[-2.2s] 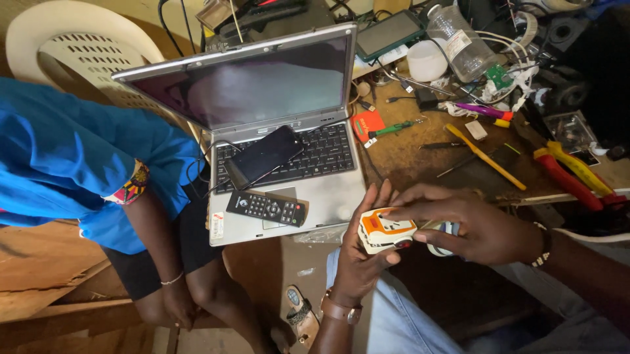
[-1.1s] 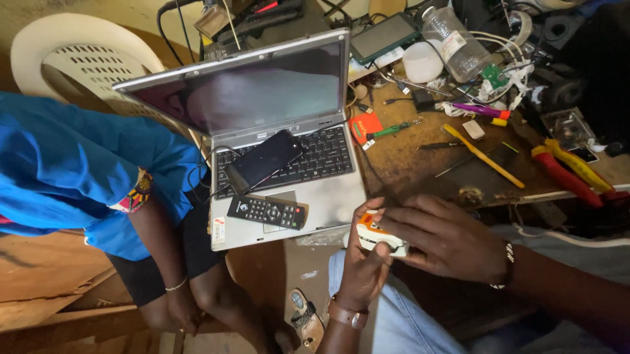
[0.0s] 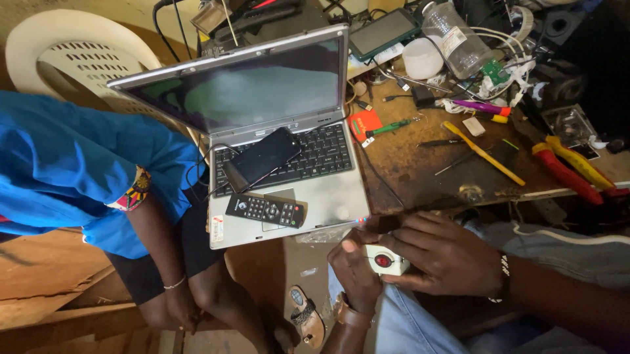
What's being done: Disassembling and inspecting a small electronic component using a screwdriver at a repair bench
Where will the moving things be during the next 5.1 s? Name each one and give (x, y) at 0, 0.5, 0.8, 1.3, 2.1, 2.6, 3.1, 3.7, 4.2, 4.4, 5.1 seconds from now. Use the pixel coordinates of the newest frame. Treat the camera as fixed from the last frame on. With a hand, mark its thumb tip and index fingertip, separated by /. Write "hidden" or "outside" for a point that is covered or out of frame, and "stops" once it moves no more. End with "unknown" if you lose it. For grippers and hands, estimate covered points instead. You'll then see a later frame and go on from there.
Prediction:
white and orange plug adapter: (386, 259) (382, 248) (391, 241) (390, 225) (393, 223) (394, 222) (382, 245) (365, 250) (382, 265) stops
green-handled screwdriver: (389, 128) (389, 128) (389, 128) (389, 128) (389, 128) (389, 128) (389, 128) (389, 128) (395, 134) (432, 138) (439, 291)
left hand: (346, 245)/(379, 246) (345, 232)/(380, 221) (368, 218)/(398, 234) (380, 224)/(391, 217) (371, 225)/(390, 208) (380, 231)/(387, 199) (398, 268)/(388, 200) (378, 252)/(373, 236) (379, 305)/(393, 251) (370, 307)/(391, 256) (374, 308)/(395, 256)
right hand: (382, 284)/(370, 240) (386, 274)/(378, 234) (396, 264)/(378, 234) (406, 256)/(385, 212) (403, 224)/(394, 210) (406, 221)/(394, 209) (399, 243)/(386, 231) (396, 188)/(402, 196) (409, 134)/(406, 130) (428, 142)/(423, 123) (414, 299)/(409, 280)

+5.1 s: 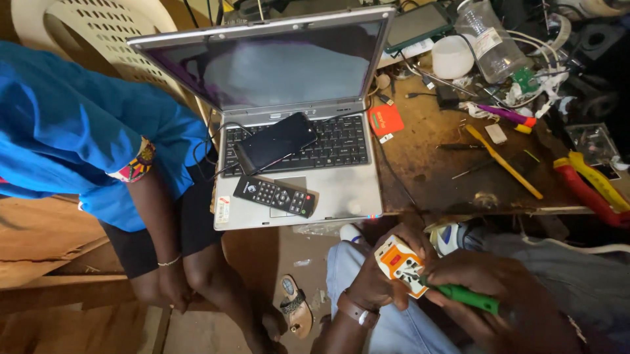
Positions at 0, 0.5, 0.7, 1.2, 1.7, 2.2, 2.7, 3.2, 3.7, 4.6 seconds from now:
white and orange plug adapter: (403, 265) (402, 260) (403, 258) (401, 253) (410, 277) (411, 274) (412, 271) (420, 259) (430, 289) (411, 275)
green-handled screwdriver: (465, 296) (446, 300) (445, 308) (455, 294) (496, 282) (473, 308) (462, 315) (463, 308) (467, 246) (474, 238)
left hand: (395, 306)/(418, 255) (405, 301)/(423, 253) (407, 297)/(424, 251) (403, 279)/(419, 250) (393, 304)/(422, 266) (401, 305)/(429, 265) (404, 297)/(432, 261) (436, 280)/(437, 250) (409, 300)/(463, 277) (412, 256)/(429, 264)
right hand: (431, 301)/(429, 281) (423, 299)/(416, 277) (431, 301)/(414, 284) (428, 288)/(422, 274) (495, 286)/(457, 258) (441, 314)/(435, 292) (430, 317)/(429, 296) (454, 312)/(431, 284) (452, 250)/(426, 249) (463, 243)/(441, 230)

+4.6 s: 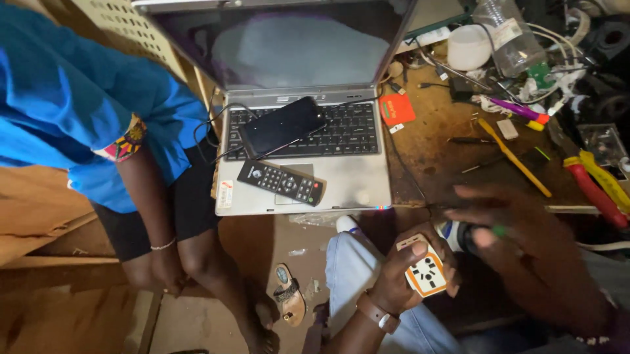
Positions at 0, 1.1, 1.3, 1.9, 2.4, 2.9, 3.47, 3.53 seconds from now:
white and orange plug adapter: (422, 267) (420, 262) (416, 255) (416, 264) (418, 259) (435, 242) (438, 230) (446, 227)
green-handled screwdriver: (495, 231) (463, 291) (461, 281) (510, 262) (479, 250) (477, 240) (474, 217) hidden
left hand: (425, 249)/(441, 257) (417, 239)/(438, 250) (420, 235)/(431, 239) (401, 243)/(430, 251) (397, 237)/(442, 219) (447, 267)/(440, 203) (410, 223)/(427, 198) (433, 243)/(429, 188)
right hand: (480, 237)/(455, 223) (457, 291)/(437, 276) (453, 290)/(434, 270) (486, 262)/(472, 244) (449, 258)/(455, 245) (451, 257)/(450, 227) (449, 223)/(446, 224) (456, 215)/(459, 228)

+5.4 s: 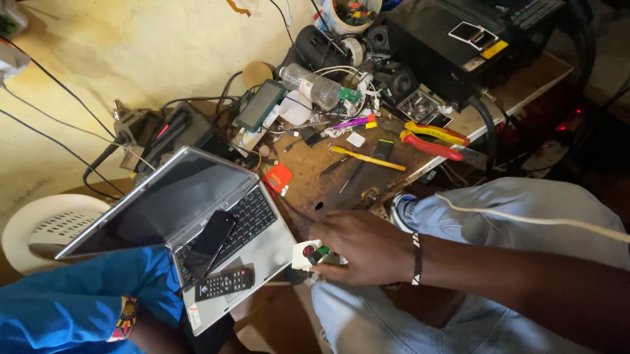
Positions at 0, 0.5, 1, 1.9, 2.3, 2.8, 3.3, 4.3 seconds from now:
white and orange plug adapter: (310, 256) (308, 256) (308, 249) (300, 265) (297, 276) (301, 271) (313, 266) (327, 279)
green-handled screwdriver: (320, 254) (321, 252) (318, 239) (322, 270) (315, 266) (319, 267) (323, 246) hidden
right hand: (313, 271)/(322, 246) (310, 272)/(319, 248) (321, 256)/(304, 236) (310, 293)/(297, 258) (313, 289)/(291, 263) (302, 282)/(294, 268) (307, 269)/(318, 262) (325, 182)/(322, 170)

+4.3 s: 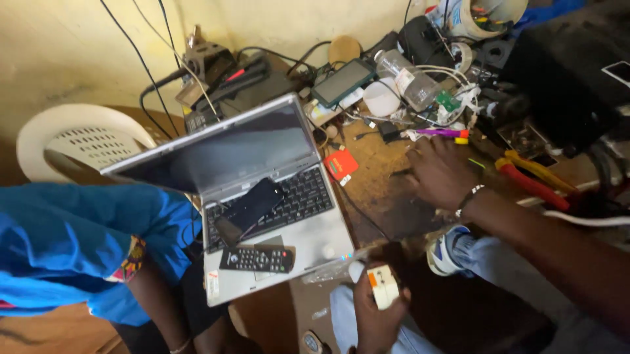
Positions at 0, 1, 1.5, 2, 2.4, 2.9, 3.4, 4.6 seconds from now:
white and orange plug adapter: (383, 286) (443, 220) hidden hidden hidden hidden hidden (395, 258)
green-handled screwdriver: hidden (434, 150) (434, 150) (434, 150) (434, 150) (434, 150) (434, 150) (420, 166)
left hand: (406, 290)/(390, 273) (357, 84)/(348, 52) (356, 84)/(351, 52) (361, 80)/(354, 41) (352, 65)/(348, 37) (358, 84)/(352, 51) (360, 78)/(355, 41) (383, 247)/(397, 227)
right hand: (408, 181)/(408, 167) (456, 228)/(423, 210) (448, 237)/(436, 228) (444, 235)/(437, 225) (445, 239)/(437, 225) (444, 238)/(434, 230) (453, 236)/(428, 224) (443, 167)/(422, 156)

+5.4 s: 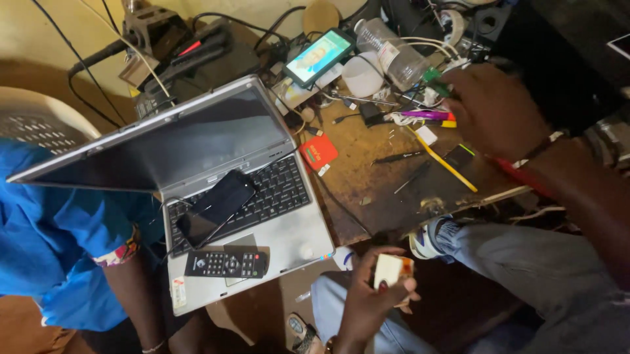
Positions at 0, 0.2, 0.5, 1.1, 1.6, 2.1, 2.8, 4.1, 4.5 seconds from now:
white and orange plug adapter: (393, 272) (402, 276) (379, 263) (369, 267) (367, 267) (364, 268) (357, 266) (360, 269) (345, 271)
green-handled screwdriver: (440, 89) (456, 93) (459, 88) (450, 120) (431, 130) (436, 128) (430, 125) (418, 129) (390, 164)
left hand: (414, 280)/(403, 255) (419, 284)/(410, 256) (369, 264)/(378, 227) (352, 259)/(368, 231) (351, 255)/(369, 233) (347, 257)/(367, 234) (339, 265)/(348, 225) (331, 264)/(351, 238) (316, 264)/(336, 245)
right hand: (452, 107)/(444, 83) (464, 111)/(458, 93) (453, 105)/(471, 96) (464, 115)/(460, 116) (437, 134)/(441, 131) (457, 137)/(458, 130) (447, 129)/(436, 121) (432, 132)/(423, 126) (401, 162)/(395, 161)

